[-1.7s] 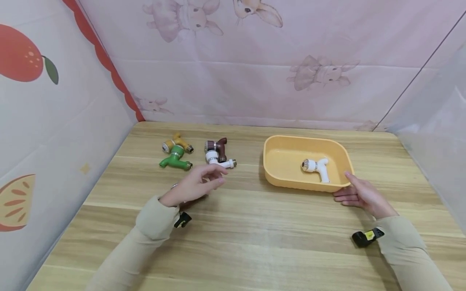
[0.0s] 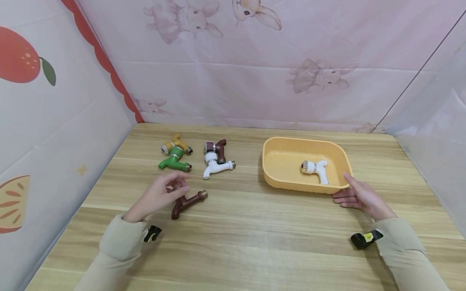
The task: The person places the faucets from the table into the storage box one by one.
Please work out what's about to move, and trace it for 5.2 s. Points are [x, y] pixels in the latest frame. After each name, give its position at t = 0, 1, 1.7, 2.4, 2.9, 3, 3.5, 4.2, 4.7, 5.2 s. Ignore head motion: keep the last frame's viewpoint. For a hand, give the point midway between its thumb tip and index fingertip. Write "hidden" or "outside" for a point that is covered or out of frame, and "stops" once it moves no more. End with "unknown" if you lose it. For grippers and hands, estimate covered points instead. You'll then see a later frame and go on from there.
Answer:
long brown faucet: [184, 203] [184, 203] [184, 203] [185, 201] [186, 199] [185, 199] [187, 197] [188, 195] [188, 192] [189, 189]
left hand: [188, 184] [176, 185] [177, 191] [179, 198] [180, 197] [180, 197] [182, 194] [183, 192] [184, 187] [184, 183]

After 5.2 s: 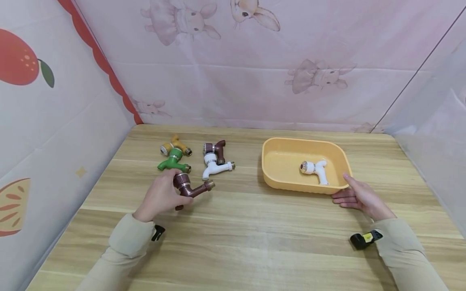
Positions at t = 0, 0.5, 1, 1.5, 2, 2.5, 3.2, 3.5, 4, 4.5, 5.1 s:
long brown faucet: [189, 192] [192, 189] [195, 187] [198, 185] [203, 183] [208, 181] [216, 175] [219, 171] [224, 168] [231, 167] [238, 164]
left hand: [184, 185] [188, 183] [191, 181] [195, 179] [200, 177] [205, 174] [212, 167] [215, 164] [220, 162] [226, 160] [234, 158]

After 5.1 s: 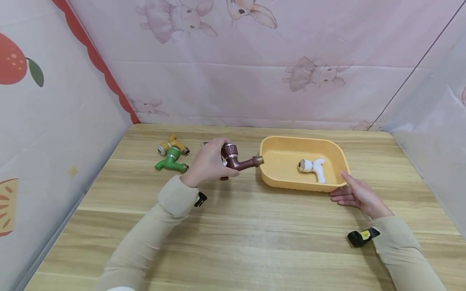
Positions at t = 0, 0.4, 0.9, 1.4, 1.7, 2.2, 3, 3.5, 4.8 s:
long brown faucet: [235, 164] [239, 164] [245, 162] [249, 161] [253, 160] [258, 155] [267, 155] [272, 153] [289, 150]
left hand: [232, 159] [237, 159] [242, 157] [246, 155] [249, 154] [255, 150] [264, 151] [268, 149] [285, 147]

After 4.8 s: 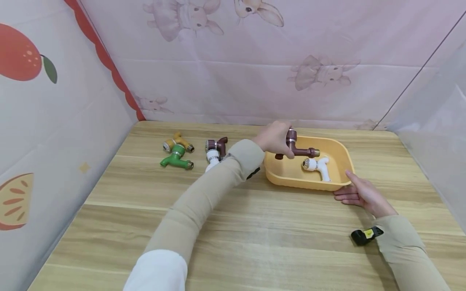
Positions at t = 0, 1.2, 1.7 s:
long brown faucet: [293, 149] [307, 149] [309, 154]
left hand: [290, 146] [301, 147] [303, 152]

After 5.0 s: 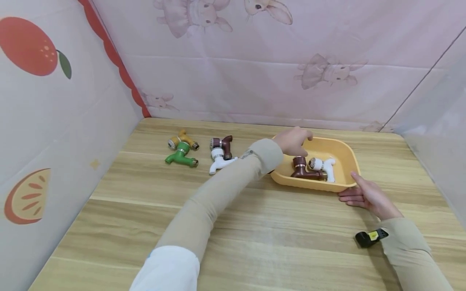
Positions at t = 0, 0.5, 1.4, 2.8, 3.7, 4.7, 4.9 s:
left hand: [305, 147] [304, 148] [303, 152] [288, 154] [271, 154] [248, 153] [243, 152]

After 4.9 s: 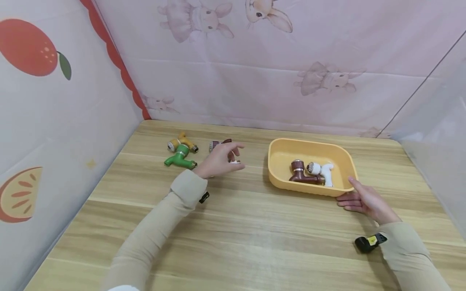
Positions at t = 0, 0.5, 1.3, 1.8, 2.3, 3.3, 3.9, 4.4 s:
left hand: [242, 156] [230, 156] [218, 154] [216, 156] [216, 158] stops

